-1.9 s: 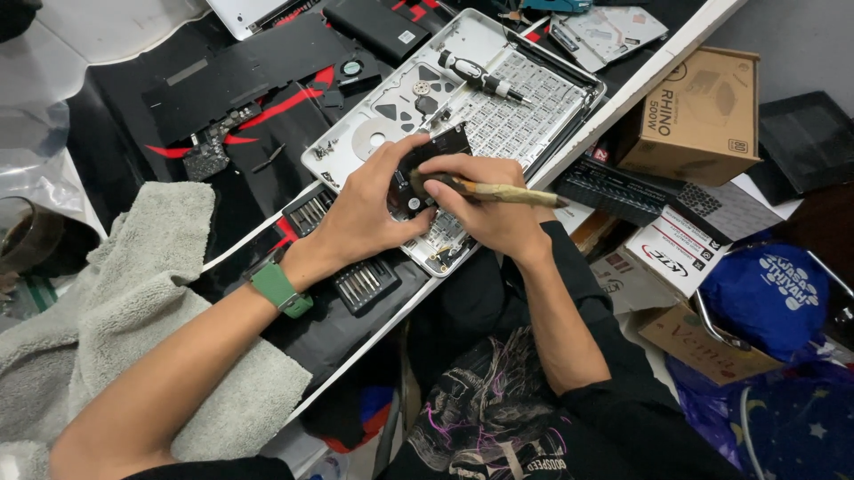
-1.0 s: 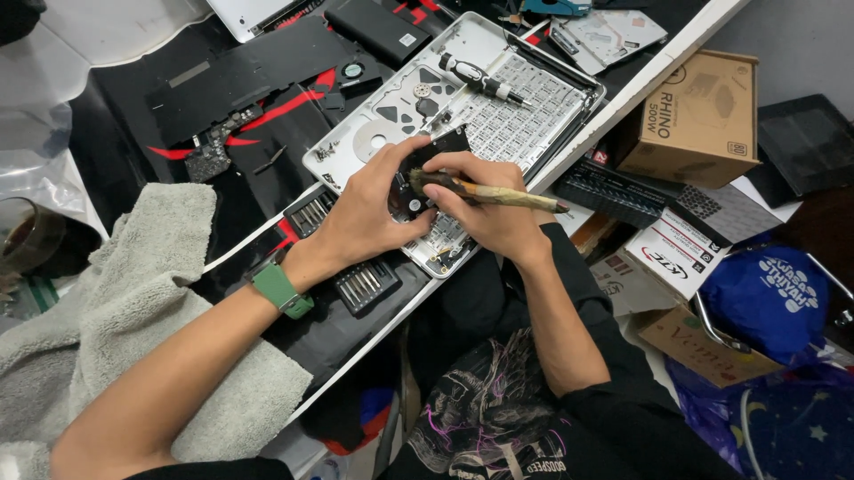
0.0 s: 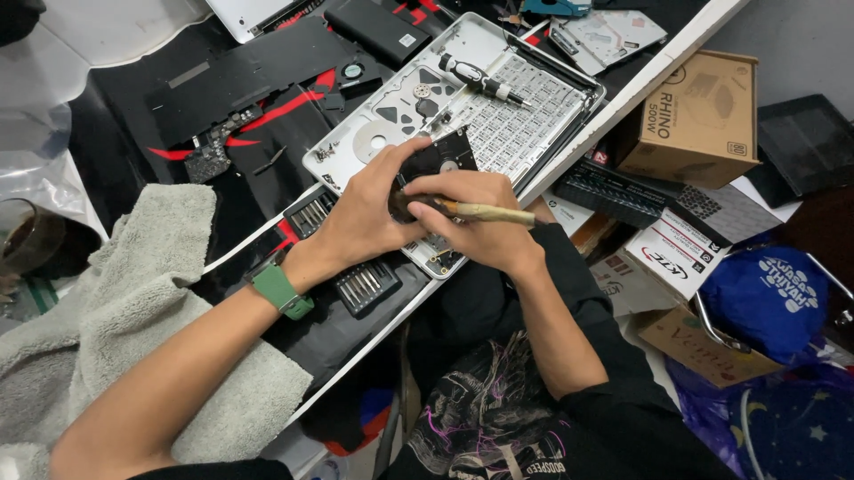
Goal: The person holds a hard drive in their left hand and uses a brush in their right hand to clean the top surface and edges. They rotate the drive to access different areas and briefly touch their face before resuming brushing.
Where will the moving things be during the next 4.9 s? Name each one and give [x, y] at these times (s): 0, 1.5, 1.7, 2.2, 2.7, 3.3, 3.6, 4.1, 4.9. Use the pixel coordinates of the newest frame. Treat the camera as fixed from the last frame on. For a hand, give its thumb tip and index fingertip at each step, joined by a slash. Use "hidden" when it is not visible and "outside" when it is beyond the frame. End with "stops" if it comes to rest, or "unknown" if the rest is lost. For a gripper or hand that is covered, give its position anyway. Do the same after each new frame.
wooden-handled brush: [467, 211] [515, 178] [515, 178] [518, 180] [496, 191] [505, 187] [510, 184] stops
right hand: [410, 200]/[403, 191] [466, 146]/[450, 149] [468, 145]/[451, 149] [465, 142]/[452, 139] [442, 162]/[434, 153] [446, 159]/[435, 152] [455, 150]/[441, 149] [456, 152]/[440, 151] [459, 150]/[444, 155]

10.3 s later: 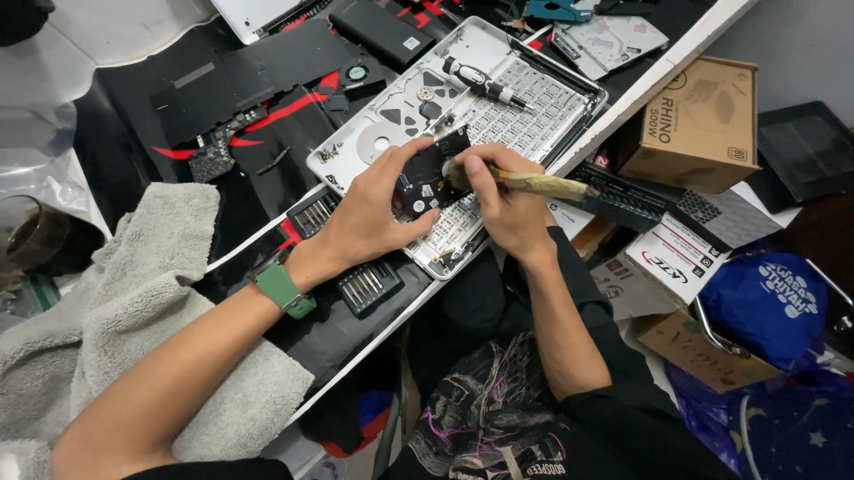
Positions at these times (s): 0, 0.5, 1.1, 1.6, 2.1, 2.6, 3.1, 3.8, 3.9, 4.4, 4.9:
black hard drive: [431, 175] [431, 175] [431, 173] [431, 172] [431, 174] [431, 174] [431, 153] [457, 162] [456, 165] [455, 144] [447, 147]
wooden-handled brush: [522, 181] [520, 183] [520, 182] [521, 178] [521, 179] [522, 181] [550, 173] [515, 156] [516, 154] [523, 143] [518, 147]
left hand: [436, 210]/[431, 133] [436, 209]/[431, 133] [436, 207]/[432, 133] [435, 206]/[431, 133] [435, 206]/[431, 133] [436, 207]/[432, 134] [414, 177]/[418, 130] [425, 185]/[450, 176] [428, 190]/[457, 183] [449, 210]/[434, 125] [436, 177]/[426, 160]
right hand: [467, 153]/[451, 160] [471, 149]/[453, 152] [467, 149]/[450, 154] [466, 147]/[452, 154] [473, 146]/[456, 150] [468, 147]/[452, 153] [524, 146]/[483, 148] [483, 157]/[452, 206] [472, 159]/[463, 210] [490, 148]/[469, 189] [483, 157]/[461, 188]

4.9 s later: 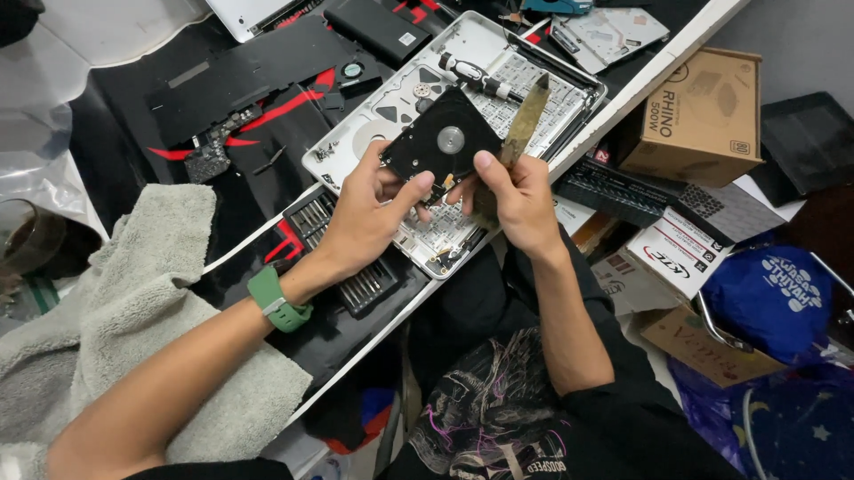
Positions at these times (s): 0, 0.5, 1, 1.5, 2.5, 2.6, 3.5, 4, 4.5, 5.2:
left hand: [431, 176]/[421, 157] [422, 179]/[410, 161] [425, 181]/[413, 161] [425, 178]/[416, 160] [416, 173]/[415, 159] [420, 175]/[416, 159] [431, 190]/[418, 157] [430, 188]/[417, 157] [427, 187]/[415, 157] [370, 169]/[415, 140]
right hand: [479, 154]/[457, 185] [472, 157]/[453, 192] [471, 158]/[451, 197] [472, 157]/[452, 199] [469, 156]/[451, 194] [470, 155]/[451, 195] [473, 154]/[451, 198] [472, 156]/[450, 198] [471, 155]/[448, 197] [484, 152]/[466, 149]

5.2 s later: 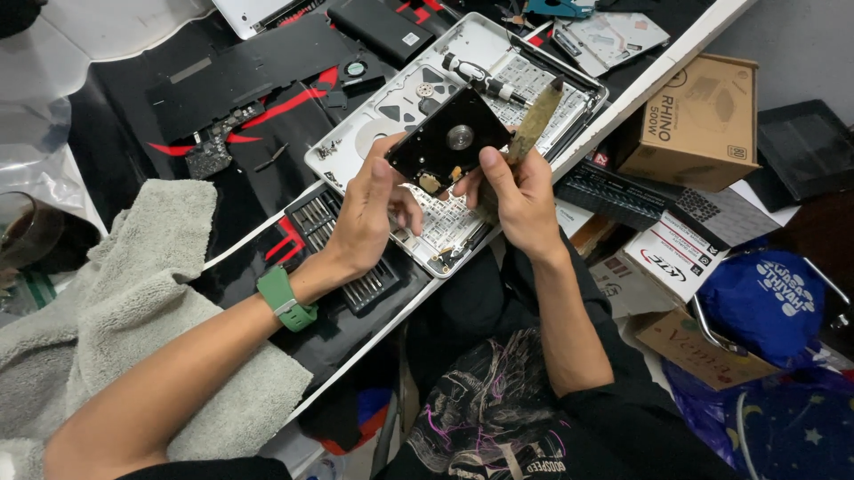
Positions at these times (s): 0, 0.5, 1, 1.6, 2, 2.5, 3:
black hard drive: [447, 143] [449, 152] [445, 128] [447, 145] [447, 148] [430, 154] [444, 162]
wooden-handled brush: [522, 143] [521, 153] [542, 141] [544, 138] [535, 142] [567, 146] [525, 195]
left hand: [375, 167]/[419, 139] [379, 161]/[420, 235] [389, 151]/[416, 133] [437, 198]/[401, 109] [420, 173]/[422, 154] [386, 150]/[403, 148] [419, 172]/[418, 155]
right hand: [487, 153]/[469, 149] [483, 166]/[469, 163] [522, 141]/[509, 94] [488, 153]/[485, 131] [480, 150]/[490, 115] [547, 154]/[495, 131] [481, 187]/[480, 165]

